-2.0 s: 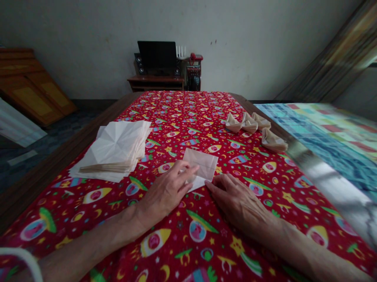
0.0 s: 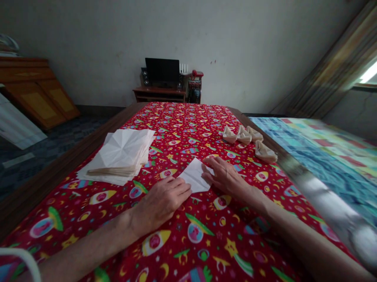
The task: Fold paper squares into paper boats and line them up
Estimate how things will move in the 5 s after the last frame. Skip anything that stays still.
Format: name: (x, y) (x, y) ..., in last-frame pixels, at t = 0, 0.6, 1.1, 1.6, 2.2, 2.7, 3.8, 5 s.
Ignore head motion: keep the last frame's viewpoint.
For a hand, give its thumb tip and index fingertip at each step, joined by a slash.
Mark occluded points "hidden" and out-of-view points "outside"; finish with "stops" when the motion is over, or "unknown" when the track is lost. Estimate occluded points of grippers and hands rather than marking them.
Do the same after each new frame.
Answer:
white folded paper: (196, 175) (203, 189) (202, 187) (196, 186) (195, 184) (195, 183) (198, 183) (201, 186)
left hand: (185, 195)/(192, 195) (183, 200)/(195, 197) (180, 203)/(195, 201) (182, 204)/(196, 202) (182, 206)/(196, 206) (186, 208)/(201, 202) (183, 213)/(204, 201) (196, 184)/(191, 183)
right hand: (206, 174)/(205, 167) (217, 212)/(217, 211) (214, 216)/(204, 215) (204, 192)/(207, 196) (202, 188)/(208, 193) (201, 189)/(208, 193) (209, 203)/(200, 195) (209, 207)/(199, 207)

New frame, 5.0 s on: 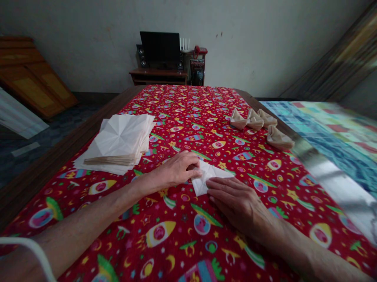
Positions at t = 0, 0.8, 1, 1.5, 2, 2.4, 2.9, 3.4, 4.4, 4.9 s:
left hand: (201, 173)/(196, 172) (200, 173)/(199, 165) (200, 173)/(200, 161) (200, 173)/(202, 155) (181, 182)/(201, 177) (176, 190)/(199, 187) (173, 184)/(196, 177) (184, 199)/(206, 191) (180, 200)/(201, 197) (199, 188)/(204, 189)
right hand: (216, 198)/(206, 198) (216, 199)/(204, 197) (219, 199)/(205, 191) (219, 194)/(204, 183) (214, 195)/(201, 189) (213, 195)/(201, 189) (213, 194)/(202, 191) (213, 195)/(199, 190) (222, 217)/(210, 193) (225, 184)/(228, 184)

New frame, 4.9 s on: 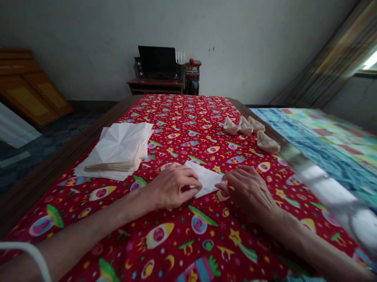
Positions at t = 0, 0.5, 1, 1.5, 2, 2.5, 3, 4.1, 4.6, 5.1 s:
left hand: (195, 190)/(200, 191) (197, 185)/(199, 166) (195, 175)/(197, 156) (193, 171)/(196, 162) (188, 171)/(191, 168) (184, 172)/(184, 176) (186, 168)/(193, 162) (184, 167)/(194, 158) (193, 170)/(193, 166) (191, 175)/(196, 173)

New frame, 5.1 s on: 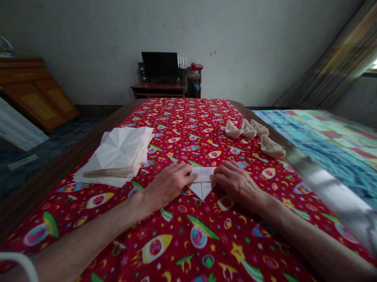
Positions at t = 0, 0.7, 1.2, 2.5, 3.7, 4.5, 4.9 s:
white folded paper: (201, 180) (201, 179) (199, 179) (200, 181) (203, 173) (202, 170) (201, 170)
left hand: (192, 181)/(196, 179) (205, 206)/(209, 182) (189, 200)/(195, 181) (188, 182)/(182, 178) (190, 179)/(190, 180) (186, 169)/(181, 174) (189, 170)/(193, 164)
right hand: (216, 183)/(214, 183) (221, 198)/(204, 182) (211, 201)/(199, 186) (211, 180)/(212, 167) (219, 184)/(214, 184) (218, 172)/(225, 179) (218, 172)/(226, 179)

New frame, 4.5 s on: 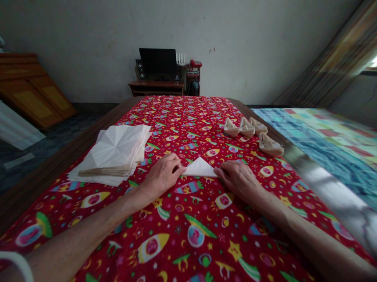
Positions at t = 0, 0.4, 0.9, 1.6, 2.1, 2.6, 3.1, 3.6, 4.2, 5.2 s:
white folded paper: (200, 168) (199, 168) (201, 167) (201, 168) (197, 168) (194, 166) (194, 161) (196, 155) (205, 165) (204, 172)
left hand: (184, 168)/(179, 173) (187, 168)/(191, 163) (206, 195)/(212, 175) (192, 193)/(199, 178) (178, 183)/(181, 172) (172, 174)/(179, 166) (188, 173)/(188, 176) (196, 164)/(198, 166) (195, 162)/(206, 155) (194, 172)/(205, 161)
right hand: (216, 170)/(223, 177) (216, 170)/(224, 178) (217, 170)/(219, 172) (222, 191)/(208, 183) (216, 187)/(205, 179) (206, 174)/(201, 176) (207, 167)/(206, 171) (205, 166)/(204, 162) (215, 163)/(213, 164) (214, 171)/(210, 172)

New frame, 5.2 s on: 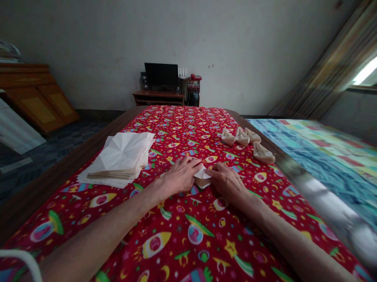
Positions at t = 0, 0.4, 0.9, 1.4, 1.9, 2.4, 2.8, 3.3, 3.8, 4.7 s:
left hand: (194, 176)/(204, 167) (197, 179)/(204, 176) (199, 182)/(203, 181) (192, 178)/(195, 176) (189, 176)/(194, 175) (190, 175)/(192, 176) (189, 178)/(187, 181) (188, 179)/(192, 178) (187, 178)/(194, 179) (194, 171)/(192, 176)

